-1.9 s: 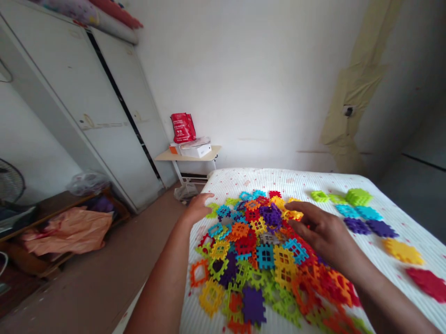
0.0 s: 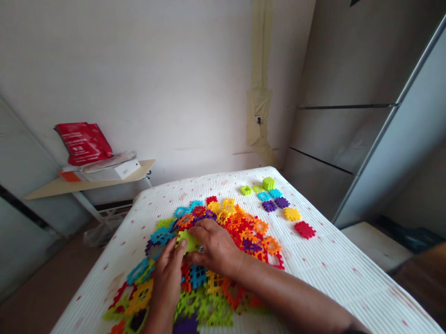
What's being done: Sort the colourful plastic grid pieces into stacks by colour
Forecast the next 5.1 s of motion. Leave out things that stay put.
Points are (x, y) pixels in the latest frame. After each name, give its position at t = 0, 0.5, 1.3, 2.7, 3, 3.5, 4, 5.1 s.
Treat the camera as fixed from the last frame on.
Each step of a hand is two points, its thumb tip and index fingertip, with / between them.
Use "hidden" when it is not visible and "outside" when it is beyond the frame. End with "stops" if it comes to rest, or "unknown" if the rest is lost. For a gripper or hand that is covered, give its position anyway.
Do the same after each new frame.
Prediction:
solid lime green grid piece: (187, 242) (186, 236) (187, 242) (200, 233) (199, 240) (187, 239) (194, 230) (267, 180)
lime green window grid piece: hidden (185, 253) (185, 267) (189, 266) (191, 268) (184, 265) (186, 263) (183, 253)
left hand: (186, 241)/(184, 234) (179, 240)/(183, 230) (187, 241)/(186, 245) (192, 242)/(190, 242) (194, 243)/(192, 242) (185, 241)/(185, 247) (184, 240)/(184, 243) (184, 248)/(178, 236)
right hand: (186, 259)/(187, 234) (195, 248)/(190, 226) (209, 239)/(193, 226) (207, 230)/(199, 225) (208, 230)/(195, 231) (197, 249)/(195, 232) (202, 238)/(201, 222) (269, 182)/(272, 179)

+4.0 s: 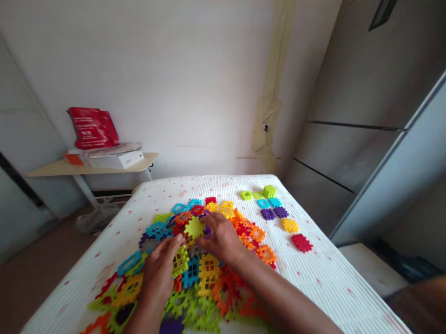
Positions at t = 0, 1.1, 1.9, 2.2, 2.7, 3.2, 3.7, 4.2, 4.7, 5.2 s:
solid lime green grid piece: (194, 227) (269, 188) stops
lime green window grid piece: (180, 261) (178, 250) (186, 240) (188, 241) (197, 235) (197, 237) (193, 233) (193, 233) (246, 190) (257, 192)
left hand: (181, 236)/(180, 240) (181, 245)/(176, 232) (182, 243)/(177, 226) (185, 241)/(181, 228) (188, 239)/(186, 232) (187, 240)/(184, 234) (185, 239)/(180, 237) (187, 241)/(181, 238) (182, 238)/(176, 233) (180, 238)/(176, 234)
right hand: (199, 237)/(200, 221) (271, 190)/(273, 187) (253, 191)/(253, 189) (207, 232)/(206, 229) (206, 235)/(204, 237) (209, 238)/(200, 236) (202, 243)/(201, 230) (197, 248)/(199, 230) (245, 198)/(248, 194) (259, 196)/(261, 196)

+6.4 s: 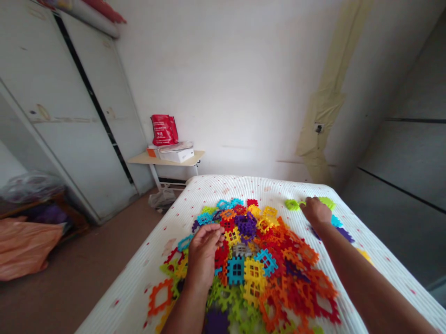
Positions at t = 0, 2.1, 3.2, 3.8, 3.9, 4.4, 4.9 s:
pile of colourful plastic grid pieces: (242, 260) (239, 263) hidden (252, 270) (253, 271) (258, 275) (246, 268)
left hand: (220, 232)/(218, 228) (223, 219)/(221, 217) unknown
right hand: (302, 204)/(305, 205) (313, 201)/(311, 199) (318, 200)/(315, 198) (315, 201)/(312, 200) (314, 202)/(310, 201) (304, 209)/(299, 209) (301, 210)/(299, 209)

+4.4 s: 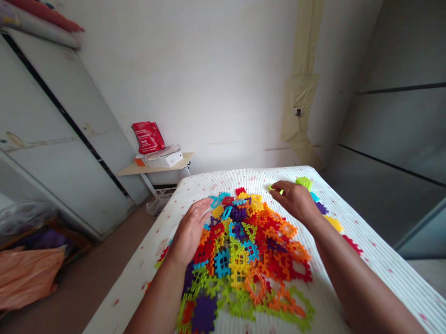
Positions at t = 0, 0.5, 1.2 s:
left hand: (196, 208)/(208, 201) (163, 265)/(162, 253) (199, 234)/(196, 224)

